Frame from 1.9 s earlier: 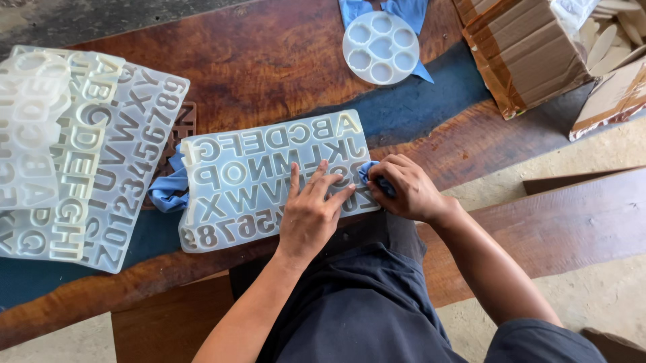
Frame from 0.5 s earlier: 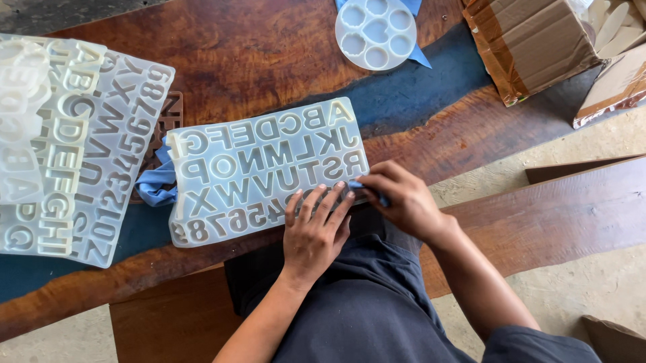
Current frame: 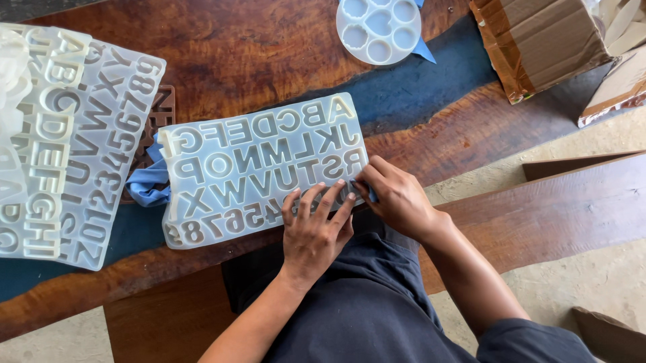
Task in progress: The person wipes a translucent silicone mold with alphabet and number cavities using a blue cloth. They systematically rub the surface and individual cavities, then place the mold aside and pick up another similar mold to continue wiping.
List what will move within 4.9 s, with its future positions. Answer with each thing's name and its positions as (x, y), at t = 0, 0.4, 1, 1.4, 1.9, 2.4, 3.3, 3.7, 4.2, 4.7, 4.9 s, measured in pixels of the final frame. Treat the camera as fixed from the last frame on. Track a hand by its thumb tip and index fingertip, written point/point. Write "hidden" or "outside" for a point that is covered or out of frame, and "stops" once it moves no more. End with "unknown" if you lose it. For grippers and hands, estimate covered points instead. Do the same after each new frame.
small blue wiping cloth: (365, 191) (359, 191) (372, 186) (371, 183) (369, 181) (355, 186) (387, 187) (374, 202) (366, 204) (393, 194) (379, 209)
left hand: (347, 213)/(353, 195) (347, 213)/(353, 195) (347, 214)/(352, 195) (347, 215)/(352, 196) (348, 215)/(352, 197) (348, 216)/(353, 197) (347, 216)/(353, 194) (348, 215)/(351, 191) (347, 216)/(350, 191) (351, 216)/(352, 192) (356, 237)/(349, 230)
right hand: (357, 186)/(363, 185) (355, 185)/(361, 188) (365, 183)/(364, 175) (357, 178)/(361, 176) (360, 178)/(360, 176) (356, 179)/(357, 175) (376, 184)/(375, 181) (362, 196)/(365, 196) (361, 206)/(363, 205) (380, 197)/(380, 189) (374, 213)/(373, 206)

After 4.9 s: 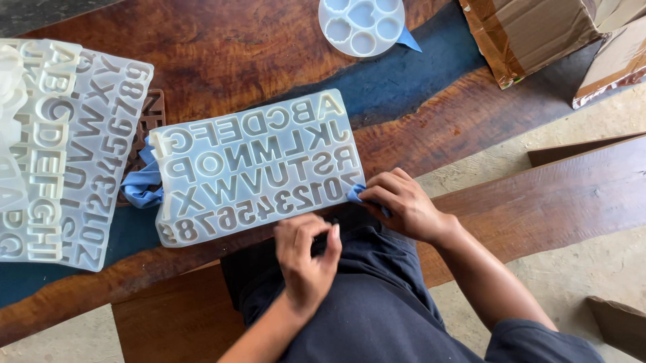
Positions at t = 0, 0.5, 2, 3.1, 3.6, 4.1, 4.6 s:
small blue wiping cloth: (367, 199) (397, 188) (382, 198) (388, 209) (383, 214) (379, 214) (377, 221)
left hand: (342, 226)/(335, 219) (338, 206)/(349, 207) (338, 197)/(345, 197) (336, 203)/(334, 190) (336, 200)/(348, 207) (354, 203)/(362, 211) (354, 203)/(360, 209)
right hand: (362, 203)/(362, 196) (383, 184)/(393, 175) (374, 208)/(379, 194) (366, 201)/(364, 209) (375, 198)/(368, 213) (369, 197)/(367, 209) (370, 200)/(362, 215)

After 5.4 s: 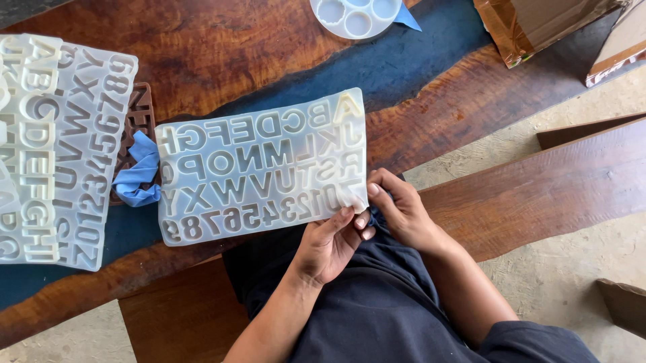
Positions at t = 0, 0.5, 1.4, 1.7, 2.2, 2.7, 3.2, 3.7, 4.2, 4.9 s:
small blue wiping cloth: (374, 215) (382, 187) (386, 177) (393, 182) (390, 180) (389, 179) (388, 171) (360, 183) (351, 217) (359, 193)
left hand: (354, 205)/(360, 199) (355, 198)/(361, 188) (358, 192)/(366, 188) (347, 193)/(354, 182) (324, 182)/(332, 172) (327, 179)/(328, 169) (325, 175)/(326, 161) (327, 177)/(328, 166) (332, 179)/(332, 174) (329, 173)/(332, 171)
right hand: (373, 186)/(366, 201) (367, 195)/(370, 180) (363, 191)/(371, 178) (378, 176)/(372, 183) (375, 173)/(368, 185) (373, 171)/(366, 183) (373, 171)/(373, 162) (351, 184)/(347, 171) (345, 220)/(347, 208) (359, 203)/(349, 200)

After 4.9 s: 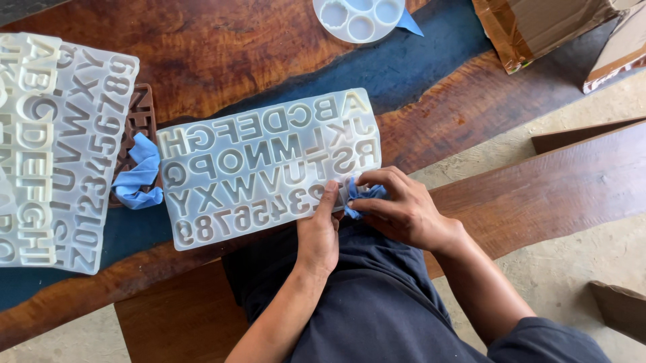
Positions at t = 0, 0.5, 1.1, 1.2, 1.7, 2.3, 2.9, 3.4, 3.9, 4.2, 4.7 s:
small blue wiping cloth: (363, 197) (365, 182) (376, 196) (381, 190) (382, 193) (358, 185) (362, 201) (362, 206) (394, 180) (408, 188) (372, 182)
left hand: (334, 176)/(337, 175) (337, 180)/(341, 173) (337, 180)/(337, 168) (337, 179)/(341, 168) (335, 177)/(339, 165) (337, 176)/(344, 172) (334, 176)/(338, 167) (335, 177)/(334, 166) (333, 176)/(342, 165) (317, 182)/(343, 174) (331, 186)/(335, 172)
right hand: (364, 207)/(354, 204) (352, 186)/(355, 176) (361, 200)/(371, 190) (364, 196)/(371, 184) (373, 201)/(375, 192) (350, 190)/(345, 181) (358, 210)/(358, 195) (355, 211)/(351, 204) (401, 185)/(383, 165) (414, 189)/(396, 186) (354, 169)/(358, 174)

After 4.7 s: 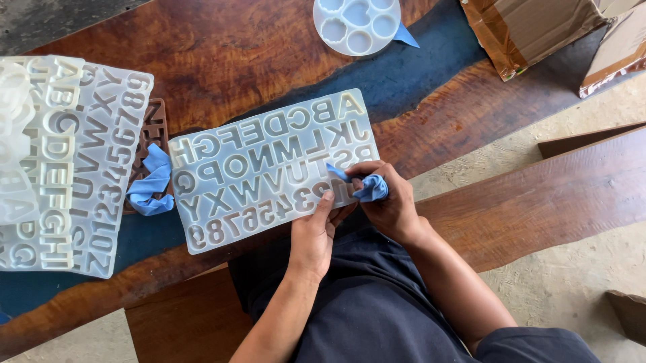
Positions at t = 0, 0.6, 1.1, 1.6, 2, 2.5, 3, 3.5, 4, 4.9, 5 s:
small blue wiping cloth: (369, 187) (372, 179) (368, 183) (366, 198) (396, 172) (354, 204) (358, 205) (376, 194) (379, 172) (364, 214) (363, 212)
left hand: (331, 191)/(334, 178) (326, 189)/(328, 171) (326, 185)/(331, 172) (321, 187)/(323, 176) (326, 187)/(327, 169) (321, 187)/(326, 174) (321, 185)/(327, 173) (320, 188)/(326, 173) (321, 187)/(327, 167) (316, 186)/(322, 171) (319, 188)/(323, 172)
right hand: (352, 174)/(356, 179) (353, 170)/(363, 175) (347, 180)/(347, 167) (345, 199)/(345, 189) (371, 169)/(380, 154) (340, 186)/(333, 172) (344, 197)/(342, 191) (346, 179)/(344, 174) (357, 163)/(353, 160) (345, 194)/(340, 190) (348, 195)/(345, 192)

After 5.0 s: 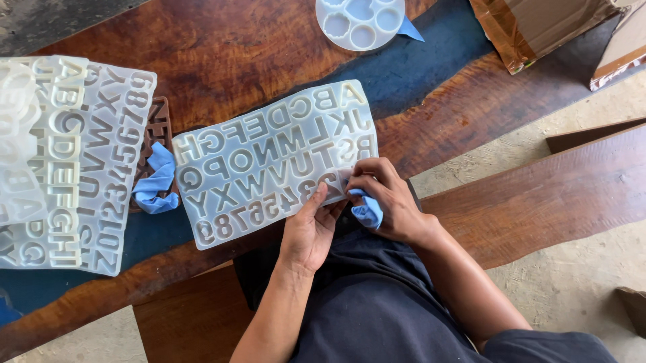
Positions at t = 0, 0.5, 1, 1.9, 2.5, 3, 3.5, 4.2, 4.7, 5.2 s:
small blue wiping cloth: (366, 210) (404, 191) (381, 178) (363, 173) (413, 147) (352, 165) (360, 162) (361, 167) (360, 170) (350, 182)
right hand: (351, 193)/(348, 189) (368, 170)/(363, 172) (346, 170)/(344, 163) (341, 174)/(338, 168) (406, 148)/(406, 148) (355, 174)/(349, 157) (353, 167)/(355, 151) (351, 168)/(348, 156) (349, 169)/(346, 158) (344, 175)/(339, 172)

